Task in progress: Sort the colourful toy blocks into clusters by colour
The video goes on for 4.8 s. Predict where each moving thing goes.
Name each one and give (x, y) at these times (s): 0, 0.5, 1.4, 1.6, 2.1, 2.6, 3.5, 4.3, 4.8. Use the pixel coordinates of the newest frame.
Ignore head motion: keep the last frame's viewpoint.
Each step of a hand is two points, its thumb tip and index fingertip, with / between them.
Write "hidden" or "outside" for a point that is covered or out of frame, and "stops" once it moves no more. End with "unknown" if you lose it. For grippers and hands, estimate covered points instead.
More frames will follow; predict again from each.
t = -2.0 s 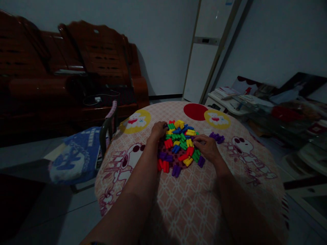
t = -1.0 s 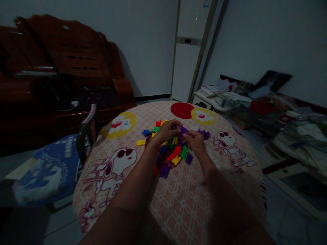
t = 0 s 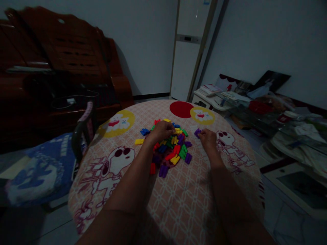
purple toy block: hidden hidden (187, 137) (188, 137) (190, 134) (208, 133) (204, 134) stops
purple toy block: hidden hidden hidden hidden (185, 134) (184, 131) (185, 133) (211, 137) (204, 138)
left hand: (173, 132)/(174, 133) (180, 138)/(182, 137) (185, 143)/(188, 136) (185, 142)/(188, 134) (186, 138)/(188, 133) (181, 135)/(184, 133) (184, 137)/(187, 134) (186, 138)/(188, 135) (188, 147)/(189, 143)
right hand: (198, 134)/(199, 136) (193, 133)/(191, 135) (189, 135)/(190, 135) (190, 133)/(191, 135) (193, 132)/(195, 134) (211, 131)/(212, 132) (204, 128)/(204, 133) (210, 132)/(214, 137) (204, 134)/(206, 138)

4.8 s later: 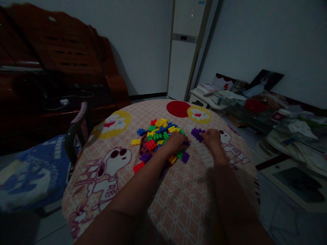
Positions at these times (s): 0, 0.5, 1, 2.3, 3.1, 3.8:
purple toy block: (186, 144) (187, 144) (191, 134) hidden hidden hidden
purple toy block: (144, 157) (144, 157) (144, 157) (146, 156) (212, 130) (204, 138)
left hand: (185, 146)/(186, 142) (185, 147)/(183, 144) (187, 138)/(188, 134) (146, 121)/(146, 119) (147, 121)/(148, 120) (148, 121)/(149, 120)

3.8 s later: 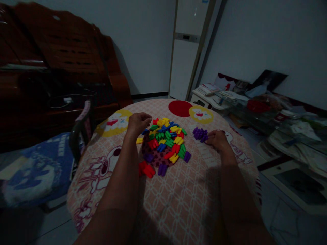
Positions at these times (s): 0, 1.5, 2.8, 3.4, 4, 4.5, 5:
purple toy block: (187, 157) (187, 157) (192, 136) (203, 137) hidden hidden hidden
purple toy block: (162, 169) (162, 169) (162, 169) (162, 169) (162, 169) (160, 172) (184, 133)
left hand: (150, 120)/(151, 119) (150, 121)/(151, 120) (190, 139)/(191, 137) (179, 124)/(179, 123) (161, 114)/(161, 113) (147, 107)/(147, 108) (178, 126)/(179, 126)
right hand: (206, 142)/(208, 136) (189, 157)/(192, 156) (193, 135)/(193, 135) (205, 137)/(205, 136) (194, 139)/(193, 140) (161, 175)/(158, 171) (183, 138)/(183, 133)

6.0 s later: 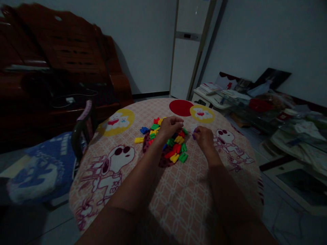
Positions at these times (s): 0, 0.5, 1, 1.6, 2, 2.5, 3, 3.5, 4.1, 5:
purple toy block: (150, 157) (150, 157) (153, 160) (156, 163) (157, 164) (191, 128) (198, 126) (194, 130) hidden hidden
purple toy block: hidden hidden hidden hidden hidden hidden hidden (167, 125) (171, 124) (193, 132)
left hand: (183, 124)/(183, 123) (165, 111)/(164, 111) (158, 109)/(159, 108) (159, 134)/(161, 132) (163, 127)/(165, 126) (168, 130)/(171, 128) (167, 132)/(170, 129) (167, 130)/(168, 125) (169, 126)/(170, 123) (186, 135)/(190, 130)
right hand: (195, 133)/(195, 133) (189, 132)/(188, 133) (152, 162)/(149, 161) (153, 171)/(154, 164) (157, 168)/(153, 167) (192, 129)/(190, 126) (202, 126)/(200, 123) (196, 128)/(192, 130) (195, 129)/(191, 130) (196, 131)/(196, 129)

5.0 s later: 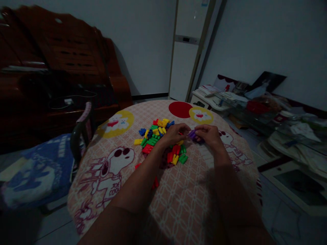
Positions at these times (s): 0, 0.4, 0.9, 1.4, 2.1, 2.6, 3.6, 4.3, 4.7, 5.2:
yellow toy block: (175, 159) (175, 159) (175, 159) (175, 159) (175, 159) (166, 154) (208, 124) (222, 134) stops
left hand: (185, 137)/(189, 132) (177, 129)/(179, 125) (149, 116)/(148, 114) (152, 129)/(154, 127) (143, 125)/(144, 124) (147, 124)/(148, 124) (151, 124)/(152, 124) (154, 124)/(155, 121) (161, 128)/(163, 121) (163, 129)/(165, 125)
right hand: (196, 133)/(195, 130) (199, 139)/(195, 139) (195, 133)/(193, 136) (173, 148)/(167, 147) (181, 138)/(180, 140) (167, 160)/(166, 152) (206, 130)/(203, 126) (222, 137)/(223, 134) stops

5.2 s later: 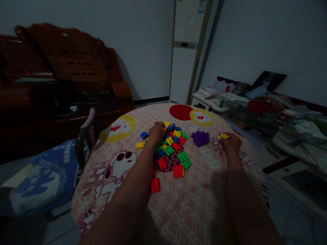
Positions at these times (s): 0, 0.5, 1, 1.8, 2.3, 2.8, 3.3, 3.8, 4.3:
yellow toy block: (164, 128) (177, 130) (181, 140) (182, 139) (185, 137) (222, 131) (222, 137) (224, 137) (226, 137)
yellow toy block: hidden hidden hidden (173, 153) (173, 153) (173, 153) (173, 153) (174, 155) (182, 136)
left hand: (164, 131)/(166, 127) (176, 130)/(174, 128) (183, 136)/(180, 138) (183, 139)/(181, 143) (185, 136)/(181, 135) (174, 134)/(174, 132) (173, 148)/(175, 146) (174, 154)/(177, 152) (182, 135)/(177, 135)
right hand: (223, 138)/(224, 134) (202, 131)/(200, 124) (182, 140)/(178, 137) (184, 138)/(182, 136) (186, 135)/(186, 136) (225, 130)/(223, 129) (226, 138)/(224, 137) (209, 130)/(208, 132) (183, 138)/(183, 137)

